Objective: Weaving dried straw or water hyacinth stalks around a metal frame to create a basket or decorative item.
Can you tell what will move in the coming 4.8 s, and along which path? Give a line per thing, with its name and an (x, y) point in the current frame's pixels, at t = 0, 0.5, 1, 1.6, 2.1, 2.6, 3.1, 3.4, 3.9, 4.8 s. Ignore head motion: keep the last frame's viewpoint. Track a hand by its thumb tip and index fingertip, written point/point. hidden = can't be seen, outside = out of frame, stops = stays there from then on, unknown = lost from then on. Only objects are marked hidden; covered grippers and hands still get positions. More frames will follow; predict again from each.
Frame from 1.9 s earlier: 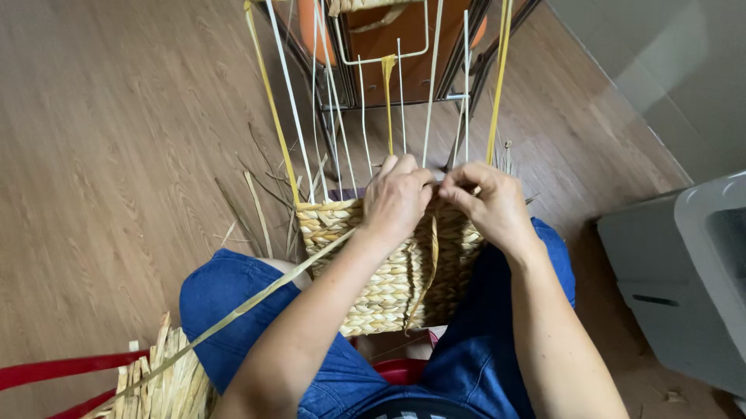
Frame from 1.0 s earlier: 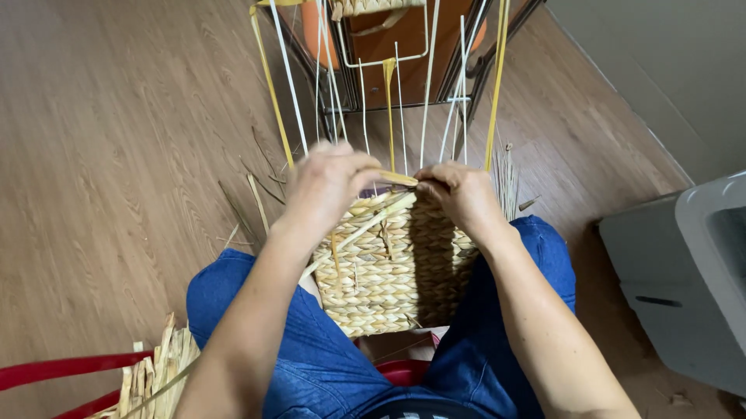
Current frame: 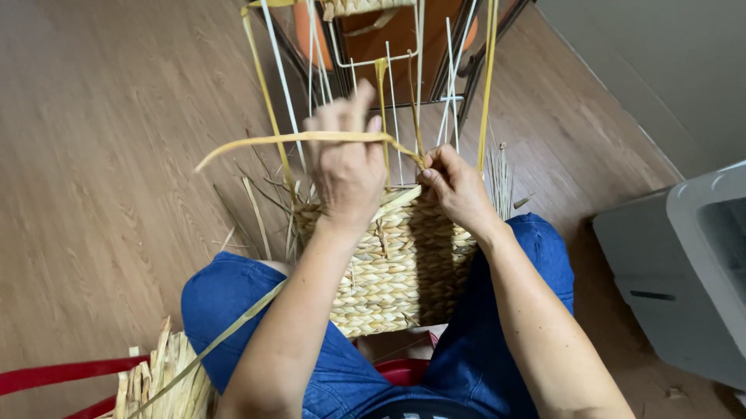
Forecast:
dried water hyacinth stalk: (251, 314) (246, 316) (251, 317) (253, 316) (229, 293) (245, 270) (263, 178) (291, 154) (303, 248) (280, 230)
left hand: (377, 122)/(375, 98) (422, 155)/(411, 160) (405, 180)/(397, 141) (415, 212)/(398, 175) (397, 197)/(398, 188) (405, 183)/(392, 173) (400, 178)/(404, 185) (399, 161)/(398, 164) (409, 203)/(419, 187) (374, 205)/(366, 200)
right hand: (423, 170)/(427, 169) (428, 166)/(429, 165) (419, 172)/(425, 165) (419, 166)/(422, 164) (423, 166)/(429, 166) (408, 184)/(413, 178) (413, 180)/(415, 175) (416, 179)/(414, 180) (402, 198)/(400, 192) (407, 186)/(416, 183)

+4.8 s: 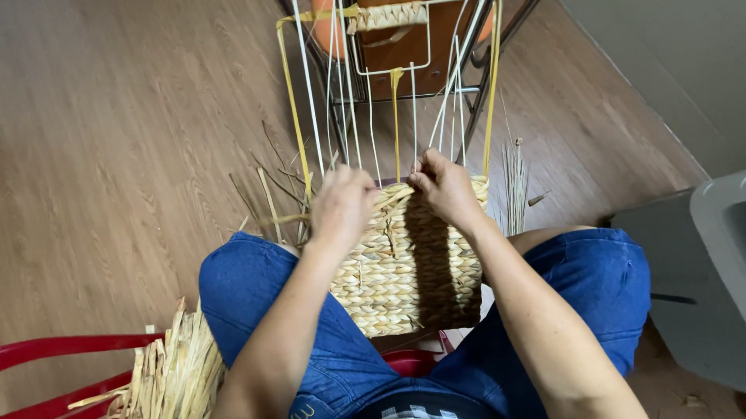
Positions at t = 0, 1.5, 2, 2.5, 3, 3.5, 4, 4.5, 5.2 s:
woven basket on wire frame: (402, 250) (393, 215) (398, 222) (400, 218) (408, 241) (401, 216) (403, 217) (404, 214) (398, 216)
dried water hyacinth stalk: (286, 219) (351, 198) (306, 192) (287, 208) (304, 89) (299, 152) (325, 122) (459, 109) (308, 183)
left hand: (379, 195)/(371, 190) (274, 120)/(291, 121) (389, 166)/(382, 156) (395, 172)/(383, 172) (420, 202)/(404, 197) (382, 150)/(379, 151) (385, 140)/(377, 102) (390, 128)/(394, 124) (303, 194)/(303, 178)
right hand: (412, 176)/(422, 173) (415, 126)/(422, 126) (420, 128)/(420, 128) (406, 156)/(396, 138) (406, 142)/(410, 135) (400, 155)/(400, 142) (412, 138)/(426, 125) (405, 142)/(403, 136) (499, 111)/(506, 90)

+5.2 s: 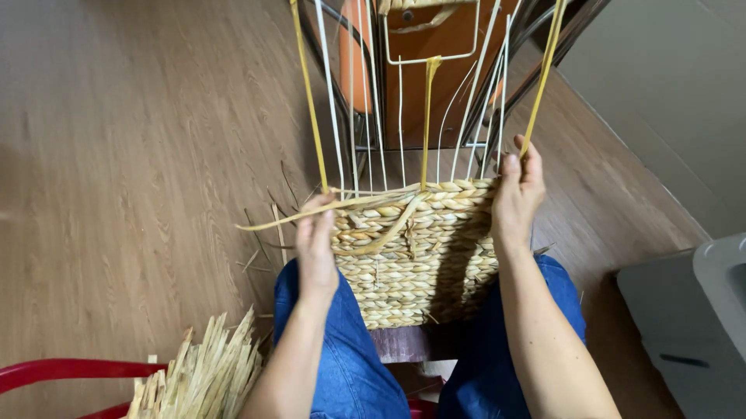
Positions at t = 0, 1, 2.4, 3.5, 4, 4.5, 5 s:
woven basket on wire frame: (414, 244) (423, 253) (414, 260) (411, 263) (413, 264) (408, 263) (411, 256)
dried water hyacinth stalk: (332, 206) (354, 208) (295, 227) (274, 262) (293, 251) (286, 253) (325, 236)
left hand: (326, 216)/(328, 201) (425, 262)/(405, 223) (364, 206)/(351, 159) (398, 218)/(385, 214) (378, 202)/(387, 205) (364, 206)/(359, 205) (185, 351)/(168, 342)
right hand: (512, 156)/(518, 138) (438, 186)/(435, 162) (406, 199)/(403, 181) (395, 192)/(398, 185) (398, 187)/(395, 187) (388, 193)/(392, 185) (396, 189)/(400, 186)

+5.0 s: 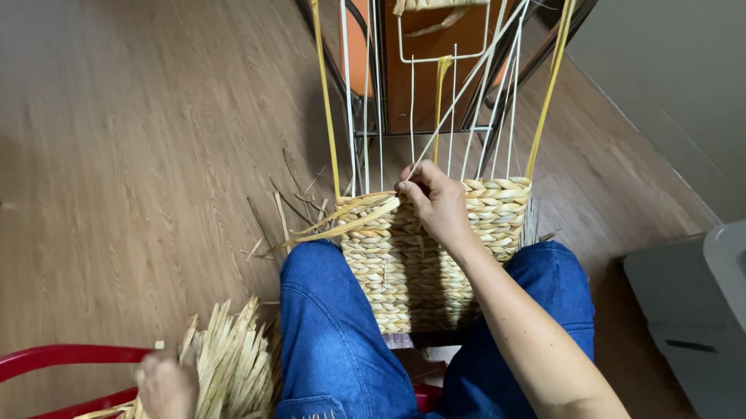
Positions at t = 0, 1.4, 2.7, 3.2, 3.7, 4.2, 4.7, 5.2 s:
dried water hyacinth stalk: hidden (223, 291) (245, 273) (202, 278) (246, 270) (243, 302) (263, 264) (244, 184)
left hand: (193, 347)/(177, 338) (243, 236)/(250, 218) (393, 212)/(385, 190) (353, 203)/(349, 194) (383, 166)/(390, 164) (361, 199)/(349, 172) (366, 206)/(369, 196) (364, 186)/(346, 179)
right hand: (403, 183)/(408, 180) (407, 187)/(411, 183) (403, 176)/(411, 173) (385, 198)/(384, 182) (395, 181)/(398, 177) (386, 193)/(380, 186) (395, 175)/(395, 168) (370, 189)/(376, 182)

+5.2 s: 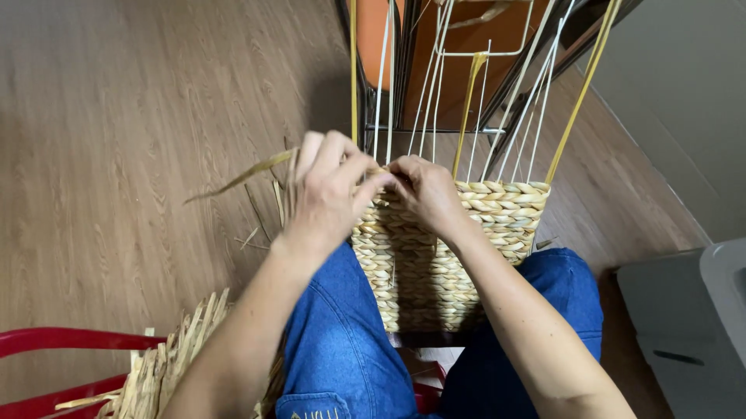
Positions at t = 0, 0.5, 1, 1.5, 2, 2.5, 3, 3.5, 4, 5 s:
woven basket on wire frame: (429, 256) (432, 254) (431, 254) (431, 253) (428, 259) (425, 255) (427, 256) (428, 251) (428, 250) (455, 237)
dried water hyacinth stalk: (262, 166) (335, 130) (308, 108) (355, 101) (204, 128) (360, 199) (225, 101) (354, 207) (306, 195) (188, 118)
left hand: (391, 178)/(372, 168) (368, 132)/(384, 147) (352, 201)/(340, 190) (355, 212)/(368, 185) (299, 187)/(303, 171) (368, 146)/(365, 156) (359, 172)/(340, 131) (358, 222)/(356, 196) (254, 202)/(274, 203) (349, 152)/(366, 153)
right hand: (387, 182)/(394, 174) (399, 172)/(399, 170) (386, 184)/(384, 172) (404, 162)/(399, 158) (371, 189)/(373, 179) (382, 176)/(386, 167) (375, 184)/(366, 172) (377, 168)/(378, 160) (364, 201)/(352, 177) (365, 174)/(363, 166)

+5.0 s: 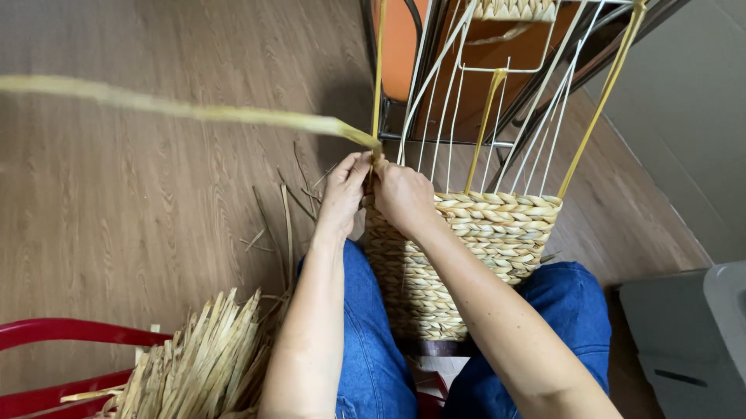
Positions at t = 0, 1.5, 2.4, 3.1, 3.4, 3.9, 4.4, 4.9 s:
woven basket on wire frame: (466, 244) (432, 269) (433, 266) (476, 245) (470, 246) (473, 244) (482, 244) (484, 242)
dried water hyacinth stalk: (210, 113) (279, 193) (277, 130) (329, 168) (332, 166) (320, 195) (309, 266) (337, 170)
left hand: (366, 155)/(382, 157) (358, 207)/(366, 209) (358, 194)/(361, 195) (368, 181)/(376, 172) (365, 176)/(388, 174) (362, 193)/(362, 172) (387, 185)/(386, 177) (395, 170)/(392, 173)
right hand: (380, 178)/(378, 170) (337, 188)/(349, 169) (330, 166)/(335, 152) (389, 178)/(389, 156) (389, 177)/(399, 149) (401, 202)/(404, 198) (412, 227)/(399, 211) (394, 198)/(389, 183)

